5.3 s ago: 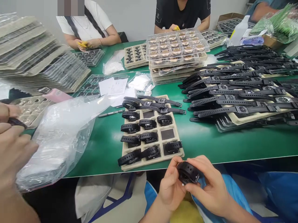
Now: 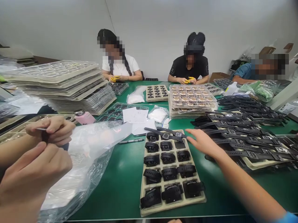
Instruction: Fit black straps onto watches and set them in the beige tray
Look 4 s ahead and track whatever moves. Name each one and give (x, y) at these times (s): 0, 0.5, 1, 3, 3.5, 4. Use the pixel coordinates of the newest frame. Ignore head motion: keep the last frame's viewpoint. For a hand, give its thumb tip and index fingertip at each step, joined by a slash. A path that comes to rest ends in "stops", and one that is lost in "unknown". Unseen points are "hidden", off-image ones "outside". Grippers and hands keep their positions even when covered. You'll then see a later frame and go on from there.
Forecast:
black watch with perforated strap: (178, 134) (207, 130) outside (242, 210) outside (246, 222)
right hand: (186, 140)/(184, 137) (211, 135)/(207, 133) outside unknown

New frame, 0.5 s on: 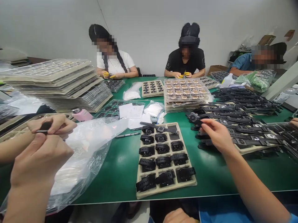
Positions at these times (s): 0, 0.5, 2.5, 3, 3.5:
black watch with perforated strap: (197, 121) (226, 212) (225, 189) (226, 200) (230, 199)
right hand: (201, 124)/(198, 123) (239, 207)/(233, 208) unknown

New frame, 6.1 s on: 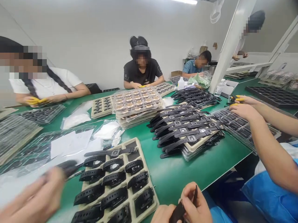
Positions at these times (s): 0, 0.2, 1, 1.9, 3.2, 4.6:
black watch with perforated strap: hidden (179, 213) outside outside outside outside

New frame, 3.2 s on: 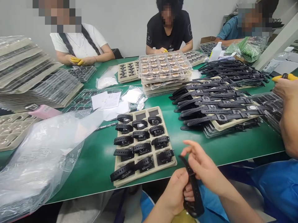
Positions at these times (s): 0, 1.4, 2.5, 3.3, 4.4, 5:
black watch with perforated strap: (194, 201) (189, 192) (191, 185) (188, 184) (200, 176) (194, 190)
left hand: (188, 171)/(197, 184) (186, 173)/(198, 189) (184, 177)/(198, 182) (181, 175)/(188, 171) (199, 185)/(200, 182) (194, 185)/(192, 180)
right hand: (188, 155)/(184, 150) (190, 145)/(187, 155) (191, 191)/(192, 177) (192, 185)/(189, 170) (207, 165)/(199, 172) (189, 163)/(195, 178)

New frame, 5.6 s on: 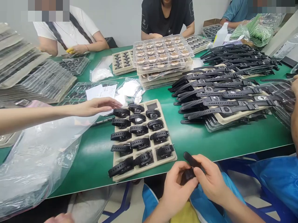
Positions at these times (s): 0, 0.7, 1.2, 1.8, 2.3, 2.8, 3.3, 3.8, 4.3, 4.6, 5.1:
black watch with perforated strap: (190, 175) (193, 172) (190, 170) (192, 171) (193, 170) (194, 169) (191, 174) (188, 172) stops
left hand: (196, 178)/(190, 170) (193, 177)/(189, 162) (193, 174)/(188, 161) (193, 174)/(191, 167) unknown
right hand: (194, 167)/(186, 165) (196, 164)/(189, 153) (193, 164)/(184, 152) (193, 165)/(187, 155) unknown

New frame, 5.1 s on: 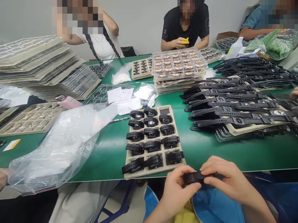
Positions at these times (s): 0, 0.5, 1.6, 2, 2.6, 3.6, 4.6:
black watch with perforated strap: (194, 178) (192, 176) (191, 173) (192, 174) (191, 172) (192, 177) (201, 194)
left hand: (199, 187)/(195, 174) (199, 181)/(196, 171) (197, 178)/(194, 168) (197, 179)/(193, 168) (198, 179)/(193, 169) (200, 184)/(194, 172) (193, 189)/(199, 188)
right hand: (203, 179)/(200, 179) (201, 176)/(198, 177) (200, 175)/(196, 170) (201, 174)/(198, 172) (200, 174)/(198, 173) (201, 180)/(198, 178) (196, 188)/(194, 187)

